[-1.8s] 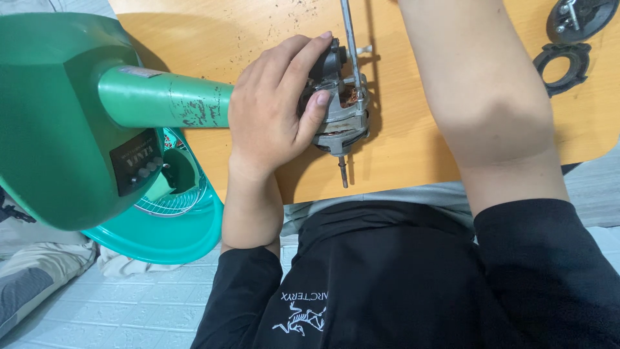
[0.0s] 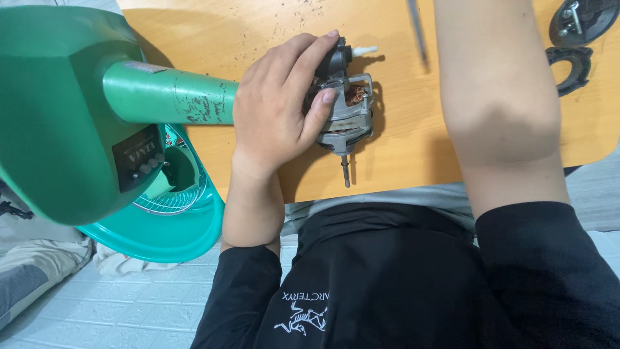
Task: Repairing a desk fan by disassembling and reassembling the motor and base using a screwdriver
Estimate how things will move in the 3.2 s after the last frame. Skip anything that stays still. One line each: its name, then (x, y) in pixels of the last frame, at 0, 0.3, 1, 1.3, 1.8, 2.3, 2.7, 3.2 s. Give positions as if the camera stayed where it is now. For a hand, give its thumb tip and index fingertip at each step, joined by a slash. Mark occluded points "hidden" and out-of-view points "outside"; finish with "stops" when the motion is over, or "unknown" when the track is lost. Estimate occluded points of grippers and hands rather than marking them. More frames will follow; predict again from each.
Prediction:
long motor screw: (371, 103) (371, 103) (371, 103) (368, 103) (367, 107) (365, 111) (480, 30) hidden
left hand: (335, 84)/(330, 35) (338, 84)/(331, 33) (335, 86)/(321, 37) (337, 91)/(324, 41) (336, 91)/(323, 42) (334, 91)/(319, 41) (325, 87)/(316, 36) (322, 82)/(315, 32)

